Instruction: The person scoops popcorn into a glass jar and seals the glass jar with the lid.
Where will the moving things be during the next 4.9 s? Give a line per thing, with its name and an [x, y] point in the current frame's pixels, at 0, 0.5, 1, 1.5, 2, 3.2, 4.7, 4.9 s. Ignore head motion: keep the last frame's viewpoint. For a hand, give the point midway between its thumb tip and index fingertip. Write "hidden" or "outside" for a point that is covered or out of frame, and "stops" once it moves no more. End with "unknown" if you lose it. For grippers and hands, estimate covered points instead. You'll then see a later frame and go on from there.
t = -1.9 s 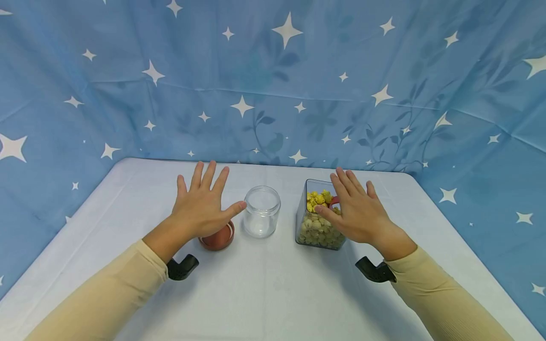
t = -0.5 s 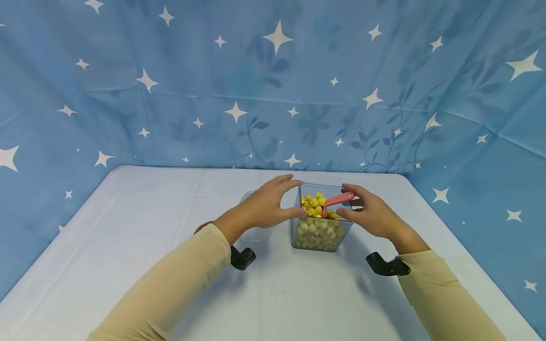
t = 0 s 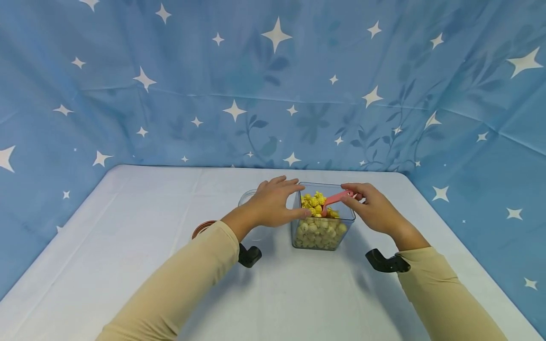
pink plastic scoop: [329, 202] [327, 201] [329, 199] [334, 197] [339, 195] [333, 195] [330, 183] [322, 182]
right hand: [346, 193] [342, 193] [349, 188] [360, 185] [369, 185] [361, 188] [361, 178] [352, 176]

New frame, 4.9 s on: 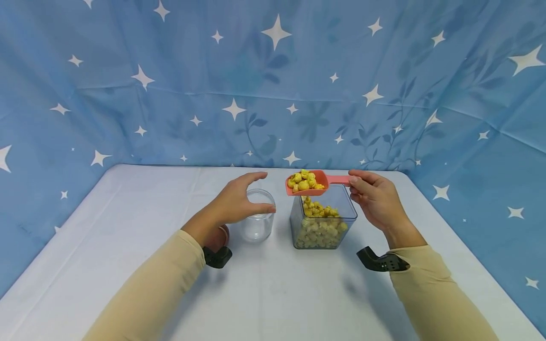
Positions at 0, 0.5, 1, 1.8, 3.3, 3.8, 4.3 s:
pink plastic scoop: [322, 181] [306, 182] [294, 186] [289, 186] [353, 191] [348, 195] [338, 201]
left hand: [276, 190] [265, 200] [265, 204] [264, 204] [298, 189] [313, 197] [313, 199]
right hand: [353, 176] [335, 175] [323, 174] [316, 173] [384, 178] [374, 177] [362, 186]

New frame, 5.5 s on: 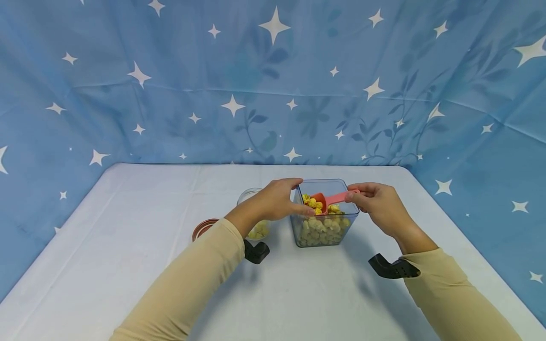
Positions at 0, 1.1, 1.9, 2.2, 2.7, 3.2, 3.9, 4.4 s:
pink plastic scoop: [328, 201] [331, 191] [334, 191] [333, 190] [335, 191] [341, 189] [334, 189] [342, 186]
right hand: [352, 191] [361, 184] [361, 184] [360, 183] [363, 183] [370, 182] [362, 182] [371, 181]

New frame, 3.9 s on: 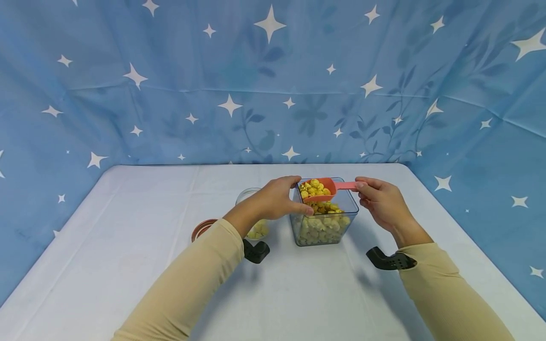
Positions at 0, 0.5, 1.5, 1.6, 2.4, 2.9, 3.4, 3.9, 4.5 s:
pink plastic scoop: [333, 188] [341, 184] [312, 176] [308, 178] [288, 183] [287, 181] [297, 178] [327, 176] [351, 183]
left hand: [312, 193] [311, 193] [261, 191] [259, 194] [258, 204] [258, 204] [257, 204] [264, 192] [298, 190]
right hand: [360, 180] [369, 179] [341, 167] [337, 167] [313, 167] [313, 165] [324, 164] [359, 161] [378, 162]

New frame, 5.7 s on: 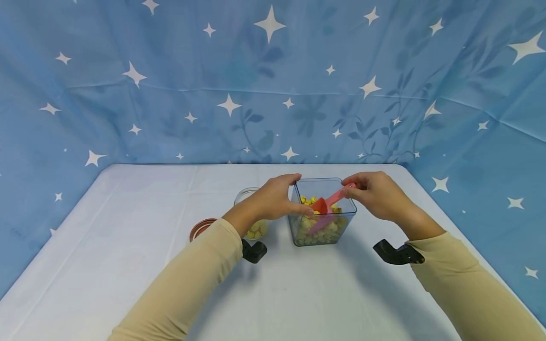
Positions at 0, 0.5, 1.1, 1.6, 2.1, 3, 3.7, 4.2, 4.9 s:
pink plastic scoop: [329, 203] [330, 203] [328, 202] [329, 197] [326, 199] [330, 190] [339, 186] stops
right hand: [346, 189] [348, 194] [350, 193] [352, 189] [351, 191] [359, 182] [367, 180] [359, 181] [362, 182]

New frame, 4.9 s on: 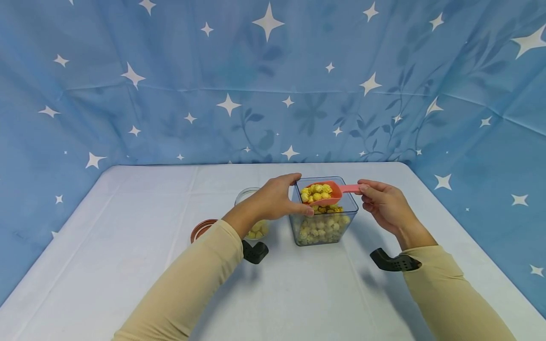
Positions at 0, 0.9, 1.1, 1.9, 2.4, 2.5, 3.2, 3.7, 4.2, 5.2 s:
pink plastic scoop: [337, 190] [341, 189] [340, 189] [335, 190] [339, 190] [339, 190] [345, 181] [327, 176] [304, 176] [288, 181]
right hand: [363, 183] [367, 182] [367, 182] [361, 182] [365, 183] [366, 183] [371, 177] [355, 168] [332, 167] [313, 165]

